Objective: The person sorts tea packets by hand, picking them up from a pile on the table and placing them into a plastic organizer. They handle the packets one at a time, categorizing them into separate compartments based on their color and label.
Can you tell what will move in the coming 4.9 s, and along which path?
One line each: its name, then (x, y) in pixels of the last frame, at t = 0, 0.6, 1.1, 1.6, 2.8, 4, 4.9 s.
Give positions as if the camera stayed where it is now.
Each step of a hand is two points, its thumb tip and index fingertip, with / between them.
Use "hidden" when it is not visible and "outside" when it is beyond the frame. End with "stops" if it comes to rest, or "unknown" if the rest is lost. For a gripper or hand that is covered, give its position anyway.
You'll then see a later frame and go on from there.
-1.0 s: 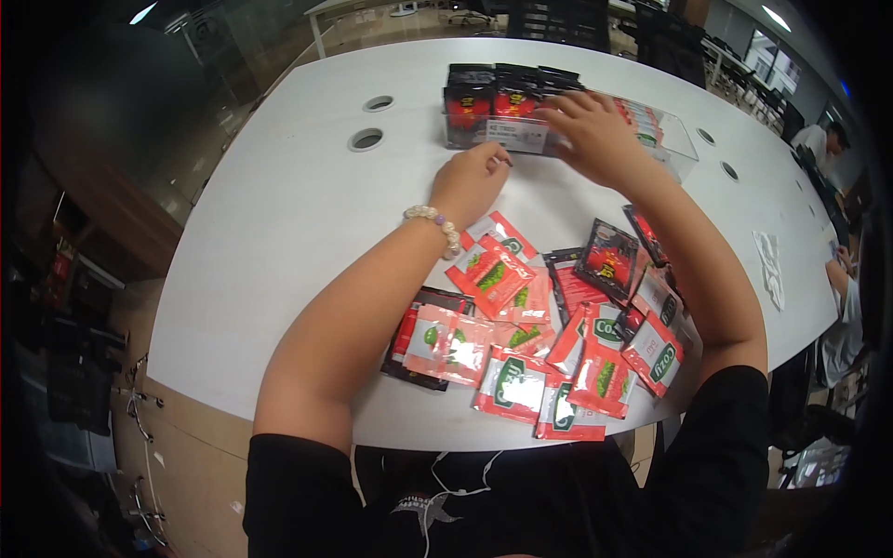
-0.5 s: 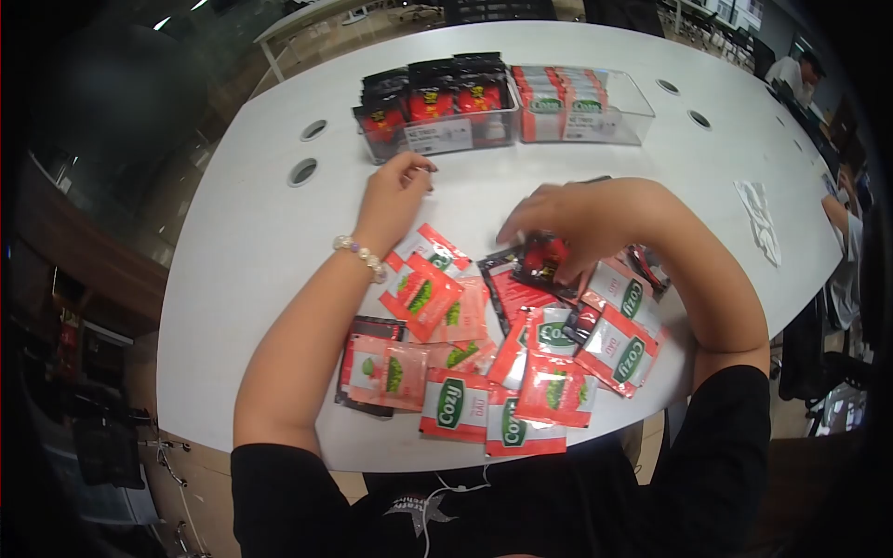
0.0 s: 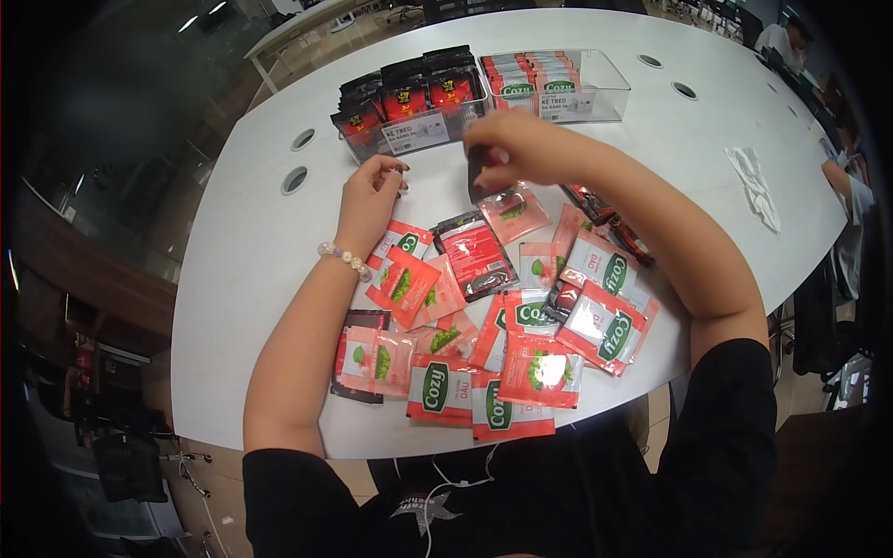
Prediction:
black and red sachet: (480, 172) (443, 70) (448, 84) (451, 91) (451, 91) hidden hidden
black sachet with red back label: (474, 255) (474, 255) (474, 255) (474, 255) (460, 187) (447, 100) (455, 101)
red and white Cozy tea packet: (403, 244) (403, 244) (403, 244) (403, 244) (403, 244) (403, 244) (478, 55)
left hand: (396, 176)/(404, 170) (393, 179)/(400, 176) (398, 179)/(404, 173) (403, 174)/(409, 172) (394, 177)/(401, 175) (399, 175)/(407, 173) (371, 166)/(381, 162)
right hand: (488, 183)/(480, 158) (437, 52)/(441, 43) (455, 83)/(451, 61) (473, 245)/(445, 208) (476, 178)/(475, 173) (459, 129)/(436, 85) (500, 41)/(491, 30)

